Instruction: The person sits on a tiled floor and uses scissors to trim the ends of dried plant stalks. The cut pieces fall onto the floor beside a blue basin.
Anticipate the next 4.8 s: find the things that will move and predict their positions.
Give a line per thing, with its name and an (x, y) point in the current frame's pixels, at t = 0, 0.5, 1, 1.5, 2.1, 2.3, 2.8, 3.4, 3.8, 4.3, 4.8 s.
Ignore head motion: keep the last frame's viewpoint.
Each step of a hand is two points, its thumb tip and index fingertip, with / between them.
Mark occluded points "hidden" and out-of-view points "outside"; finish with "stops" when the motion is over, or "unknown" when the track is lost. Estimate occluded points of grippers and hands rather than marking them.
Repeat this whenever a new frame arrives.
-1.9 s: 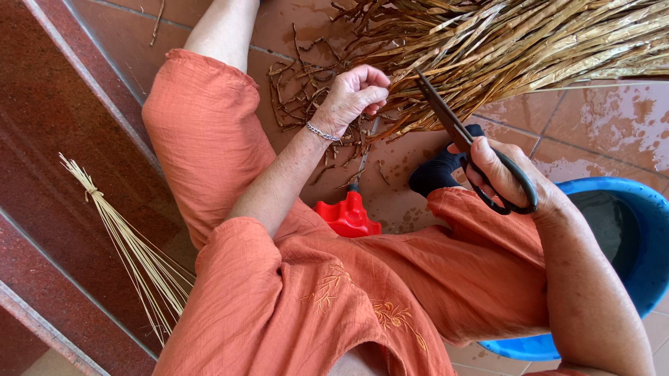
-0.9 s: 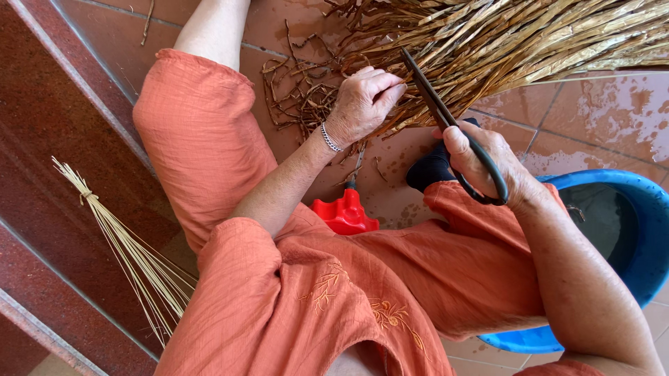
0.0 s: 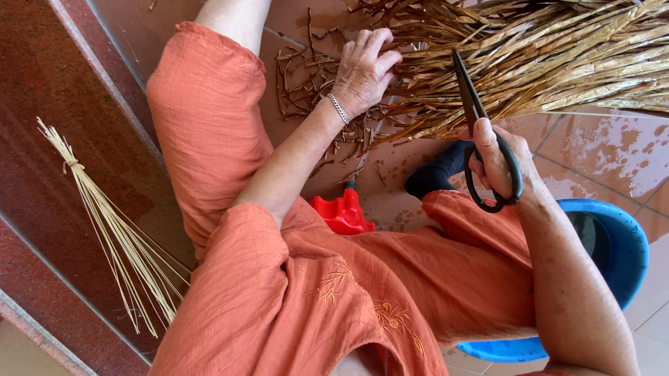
large black scissors: (480, 127) (489, 132) (460, 125) (463, 119) (467, 128) (461, 131) (441, 133) (437, 127) (427, 124) (433, 129) (420, 121)
dried plant stalk: hidden (421, 54) (411, 69) hidden hidden hidden hidden hidden hidden hidden hidden
left hand: (389, 73)/(393, 63) (398, 70)/(392, 66) (393, 82)/(393, 82) (344, 118)/(342, 110) (375, 85)/(373, 74) (368, 72)/(370, 78) (370, 68)/(375, 68) (367, 64)/(368, 81) (364, 64)/(366, 82) (354, 68)/(362, 68) (361, 68)/(367, 71)
right hand: (479, 119)/(465, 138) (490, 134)/(474, 140) (468, 115)/(453, 144) (459, 113)/(447, 134) (467, 128)/(458, 141) (463, 131)/(448, 143) (449, 126)/(439, 154) (446, 115)/(426, 136) (420, 120)/(417, 138) (435, 126)/(425, 139) (423, 116)/(420, 144)

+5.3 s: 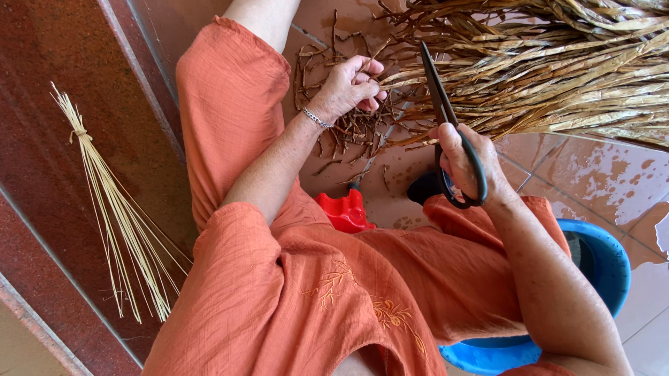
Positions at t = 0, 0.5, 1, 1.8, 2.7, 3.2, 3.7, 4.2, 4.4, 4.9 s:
large black scissors: (448, 125) (468, 120) (477, 136) (485, 145) (482, 143) (467, 132) (441, 124) (489, 113) (490, 128) (486, 129)
small bunch of dried stalks: (412, 78) (413, 95) hidden hidden hidden hidden hidden hidden hidden hidden
dried plant stalk: hidden hidden hidden hidden hidden (414, 57) (415, 77) hidden hidden hidden
left hand: (375, 84)/(380, 70) (375, 114)/(381, 104) (333, 83)/(349, 61) (404, 101)/(404, 95) (373, 104)/(381, 102) (392, 65)/(389, 65) (393, 88)/(391, 94) (399, 63)/(402, 65) (438, 38)/(449, 21) (468, 35)/(459, 28)
right hand: (443, 126)/(434, 142) (476, 110)/(450, 134) (485, 124)/(462, 152) (485, 140)/(473, 163) (473, 147)/(476, 170) (476, 128)/(457, 145) (439, 120)/(431, 144) (502, 102)/(466, 127) (499, 120)/(467, 143) (494, 123)/(467, 145)

